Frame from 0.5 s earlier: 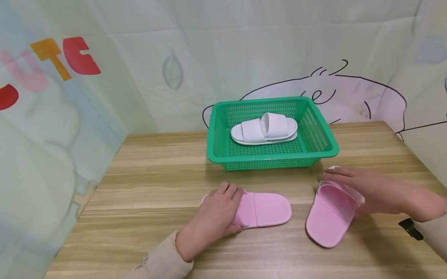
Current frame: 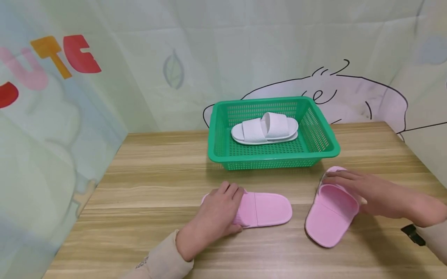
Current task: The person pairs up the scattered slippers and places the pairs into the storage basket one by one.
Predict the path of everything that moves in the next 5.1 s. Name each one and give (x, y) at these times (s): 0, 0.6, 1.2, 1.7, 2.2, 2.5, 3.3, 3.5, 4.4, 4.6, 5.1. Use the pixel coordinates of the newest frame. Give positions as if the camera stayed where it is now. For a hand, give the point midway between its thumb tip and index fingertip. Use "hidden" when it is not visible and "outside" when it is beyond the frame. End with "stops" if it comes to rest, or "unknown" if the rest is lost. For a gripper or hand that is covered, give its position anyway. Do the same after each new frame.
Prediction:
pink slide slipper: (249, 210) (248, 209) (248, 209) (248, 209) (253, 202) (254, 200) (255, 199) (258, 199) (268, 198) (269, 198) (271, 196)
pink slide slipper: (333, 208) (327, 207) (327, 208) (328, 201) (322, 198) (320, 191) (315, 190) (312, 191) (304, 193) (303, 193) (301, 191)
left hand: (234, 208) (233, 207) (233, 206) (235, 205) (236, 199) (239, 196) (252, 195) (254, 194) (262, 194) stops
right hand: (331, 194) (327, 201) (327, 201) (329, 196) (324, 192) (324, 188) (316, 189) (314, 189) (297, 192) (295, 192) (291, 190)

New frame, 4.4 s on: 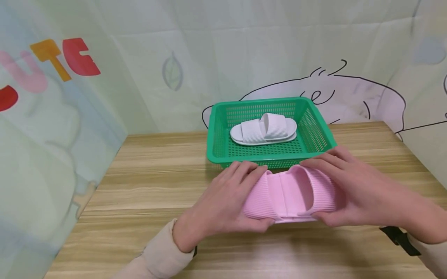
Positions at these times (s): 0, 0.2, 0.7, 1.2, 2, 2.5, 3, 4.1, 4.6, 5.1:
pink slide slipper: (265, 198) (267, 198) (268, 196) (271, 197) (269, 194) (278, 188) (283, 186) (284, 151) (276, 136) (267, 134)
pink slide slipper: (302, 193) (300, 193) (298, 191) (296, 194) (295, 192) (305, 187) (310, 186) (310, 149) (300, 135) (289, 133)
left hand: (260, 194) (262, 194) (262, 192) (265, 193) (265, 189) (248, 189) (226, 186) stops
right hand: (294, 192) (293, 192) (289, 190) (283, 193) (286, 192) (296, 187) (301, 185) (302, 152) (289, 136) (278, 132)

